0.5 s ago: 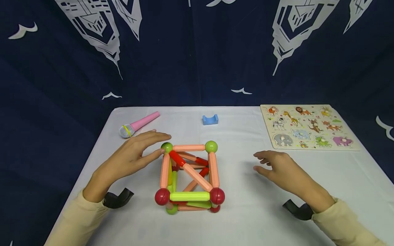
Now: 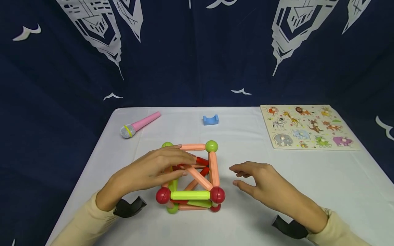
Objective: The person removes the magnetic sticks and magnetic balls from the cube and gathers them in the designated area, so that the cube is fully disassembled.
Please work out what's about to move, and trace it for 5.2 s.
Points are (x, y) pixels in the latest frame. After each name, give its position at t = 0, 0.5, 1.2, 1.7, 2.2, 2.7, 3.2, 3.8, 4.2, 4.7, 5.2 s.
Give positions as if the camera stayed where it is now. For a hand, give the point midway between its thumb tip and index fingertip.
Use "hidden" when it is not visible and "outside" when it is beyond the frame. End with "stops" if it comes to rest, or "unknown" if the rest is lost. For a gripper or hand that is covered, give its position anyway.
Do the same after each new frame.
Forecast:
left hand: (196, 170) (197, 178) (215, 198) (215, 199) (199, 199) (182, 199) stops
right hand: (236, 178) (227, 177) (217, 197) (218, 197) (218, 197) (216, 196) (218, 193) (217, 196) (215, 199) stops

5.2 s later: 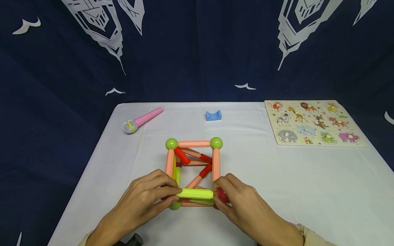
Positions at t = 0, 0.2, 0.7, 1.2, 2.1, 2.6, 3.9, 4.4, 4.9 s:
red magnetic ball: (223, 195) (228, 193) (240, 169) (250, 150) (249, 142) hidden (252, 141) stops
long peach magnetic stick: (216, 166) (216, 166) (216, 166) (216, 166) (216, 166) (216, 166) (244, 149) (246, 148) (252, 151)
right hand: (217, 198) (218, 201) (237, 170) (253, 150) (254, 139) (237, 140) (247, 151) (253, 153) (260, 152)

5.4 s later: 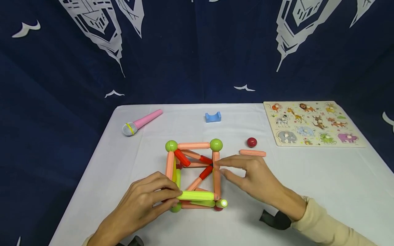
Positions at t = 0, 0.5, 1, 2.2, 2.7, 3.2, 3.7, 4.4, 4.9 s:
long lime green magnetic stick: (195, 195) (195, 196) (194, 195) (225, 174) (255, 159) stops
right hand: (224, 168) (199, 200) (198, 199) (234, 177) (262, 160) (261, 159) (261, 158) (236, 191) (225, 206)

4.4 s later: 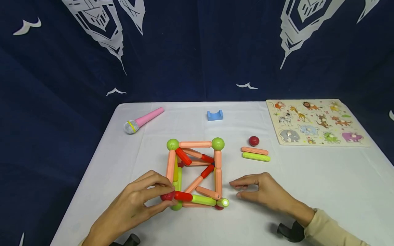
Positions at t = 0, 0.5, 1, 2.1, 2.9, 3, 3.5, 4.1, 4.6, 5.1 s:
long lime green magnetic stick: (223, 202) (223, 203) (225, 200) (245, 179) (259, 163) stops
left hand: (179, 201) (179, 201) (179, 201) (180, 201) (179, 201) (179, 201) (179, 202) (174, 142) (179, 144) (180, 144)
right hand: (237, 190) (226, 206) (224, 205) (255, 183) (273, 166) (273, 166) (272, 166) (254, 162) (192, 165) (187, 160)

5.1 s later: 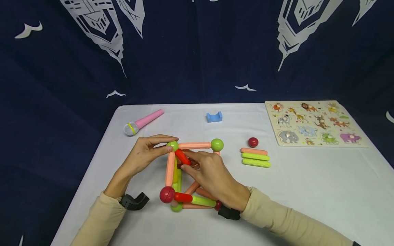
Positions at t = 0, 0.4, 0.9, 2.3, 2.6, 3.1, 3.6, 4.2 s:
short red magnetic stick: (183, 158) (184, 165) (214, 183) (279, 151) stops
long peach magnetic stick: (205, 193) (205, 193) (205, 193) (205, 193) (205, 193) (208, 195) (222, 193) (255, 173)
right hand: (186, 161) (189, 167) (221, 184) (262, 159) (225, 194) (219, 202) (238, 193) (271, 172)

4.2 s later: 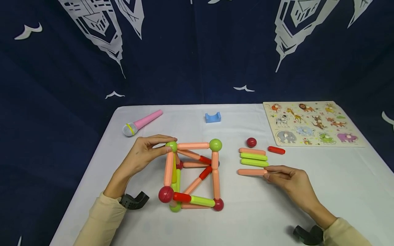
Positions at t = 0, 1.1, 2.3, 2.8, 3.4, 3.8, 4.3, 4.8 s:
red magnetic ball: (166, 194) (166, 195) (228, 186) (228, 185) (234, 183) (231, 184) (228, 183) (227, 184)
left hand: (178, 146) (173, 147) (178, 194) (182, 195) stops
right hand: (269, 171) (224, 202) (236, 167) (228, 188) (230, 184) (227, 185) (227, 185) (224, 187)

